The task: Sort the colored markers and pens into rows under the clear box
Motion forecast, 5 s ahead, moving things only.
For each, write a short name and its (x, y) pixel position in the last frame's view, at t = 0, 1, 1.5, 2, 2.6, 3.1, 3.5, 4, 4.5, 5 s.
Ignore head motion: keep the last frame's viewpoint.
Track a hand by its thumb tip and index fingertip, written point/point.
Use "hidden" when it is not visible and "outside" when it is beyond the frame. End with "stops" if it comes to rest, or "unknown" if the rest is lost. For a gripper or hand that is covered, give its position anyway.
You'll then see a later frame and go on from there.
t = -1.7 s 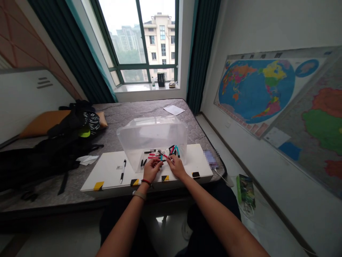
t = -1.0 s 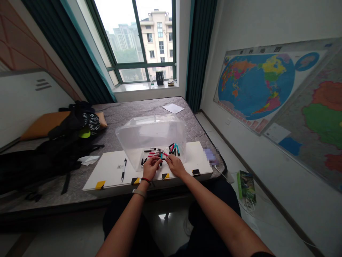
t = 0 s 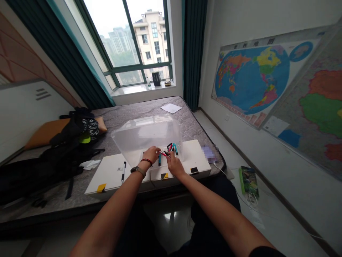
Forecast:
black-grip pen barrel: (167, 156) (167, 156) (167, 156) (166, 156) (166, 154) (167, 153) (166, 154) (156, 155) (155, 154) (152, 154)
left hand: (160, 152)/(161, 152) (158, 149)/(159, 151) (161, 150)/(161, 149) (160, 151)/(161, 148) (163, 146)/(161, 146) (164, 151)/(163, 150) (167, 155)/(167, 151) (155, 155)/(155, 154) (155, 158)/(157, 154) (155, 159)/(157, 156)
right hand: (168, 157)/(168, 154) (167, 158)/(167, 155) (167, 158)/(167, 156) (167, 159)/(167, 156) (168, 158)/(167, 155) (168, 157)/(167, 154) (168, 158)/(167, 154) (166, 159)/(166, 157) (167, 160)/(165, 160) (165, 160)/(163, 160)

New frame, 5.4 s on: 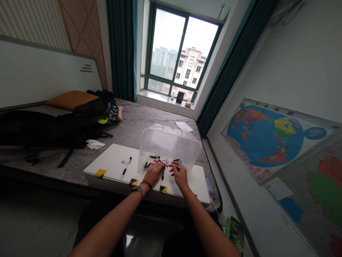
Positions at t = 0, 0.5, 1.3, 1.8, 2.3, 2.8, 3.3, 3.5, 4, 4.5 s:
black-grip pen barrel: (162, 163) (163, 163) (162, 163) (161, 163) (161, 162) (156, 161) (153, 159) stops
left hand: (163, 169)/(165, 167) (164, 170)/(165, 168) (164, 170)/(165, 168) (163, 169)/(164, 167) (161, 167)/(163, 165) (157, 163)/(159, 160) (154, 162)/(155, 158) stops
right hand: (173, 165)/(172, 163) (171, 159)/(166, 165) (168, 158)/(165, 165) (166, 160)/(166, 161) (165, 159)/(165, 161) (169, 161)/(168, 161) (157, 167)/(156, 167) (159, 166)/(157, 167) (169, 159)/(167, 159) (167, 160)/(164, 161)

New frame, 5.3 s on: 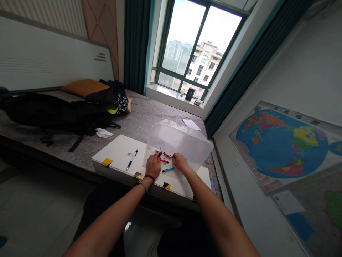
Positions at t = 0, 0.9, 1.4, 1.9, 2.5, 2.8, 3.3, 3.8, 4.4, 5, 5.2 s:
black-grip pen barrel: (159, 155) (156, 156) hidden hidden hidden (155, 161) stops
left hand: (159, 158)/(161, 154) (159, 156)/(159, 155) (155, 161)/(154, 160) (157, 162)/(155, 160) (170, 166)/(170, 165) (172, 171)/(173, 170) (185, 171)/(183, 170) (184, 169)/(181, 168) (181, 179)/(178, 180) (175, 157)/(174, 158) (176, 158)/(175, 158)
right hand: (174, 159)/(173, 159) (173, 167)/(171, 164) (175, 170)/(174, 169) (175, 171)/(174, 171) (176, 171)/(174, 170) (181, 179)/(179, 177) (184, 181)/(181, 180) (183, 182)/(180, 181) (185, 178)/(184, 176) (184, 179)/(182, 179) (184, 179)/(182, 179)

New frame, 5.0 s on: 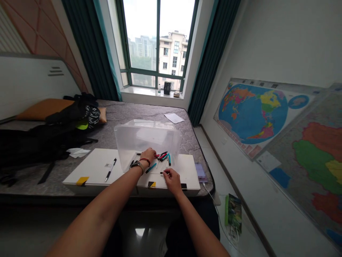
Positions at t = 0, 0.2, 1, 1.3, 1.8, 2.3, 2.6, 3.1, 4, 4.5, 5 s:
left hand: (156, 154)/(156, 155) (157, 154)/(157, 155) (156, 171)/(157, 170) (156, 174)/(157, 173) (154, 174)/(157, 172) (153, 173)/(157, 171) (153, 173)/(157, 171) (154, 173)/(156, 171) (155, 174)/(156, 173) (155, 175)/(157, 172) (155, 175)/(155, 176)
right hand: (165, 172)/(164, 173) (165, 172)/(164, 172) (165, 173)/(164, 171) (163, 175)/(162, 173) (162, 174)/(161, 173) (162, 173)/(163, 173) (164, 171)/(163, 176) (163, 172)/(163, 175) (164, 170)/(164, 181) (163, 169)/(163, 178) (163, 168)/(164, 177)

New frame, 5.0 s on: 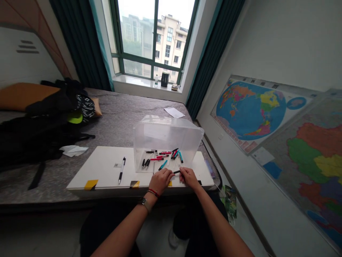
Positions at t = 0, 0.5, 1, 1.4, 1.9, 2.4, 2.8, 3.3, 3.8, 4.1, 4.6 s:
black pen: (176, 172) (174, 171) (166, 167) (164, 162) (168, 163) stops
left hand: (173, 174)/(172, 175) (173, 175)/(172, 174) (166, 170)/(167, 169) (163, 166)/(163, 163) (169, 166)/(168, 163) stops
right hand: (181, 167)/(181, 176) (181, 168)/(177, 174) (181, 172)/(178, 165) (177, 181)/(175, 169) (181, 178)/(179, 171) (178, 165)/(176, 167) (181, 156)/(179, 156) (179, 156)/(178, 157) (179, 154)/(177, 153) stops

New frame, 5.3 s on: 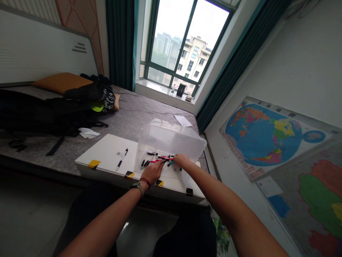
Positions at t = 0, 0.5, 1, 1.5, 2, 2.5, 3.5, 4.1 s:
right hand: (176, 163)/(175, 162) (171, 158)/(171, 159) (168, 160)/(168, 160) (169, 164)/(168, 164) (165, 168)/(164, 169) (178, 156)/(179, 153) (172, 157)/(173, 157) (165, 157)/(165, 157)

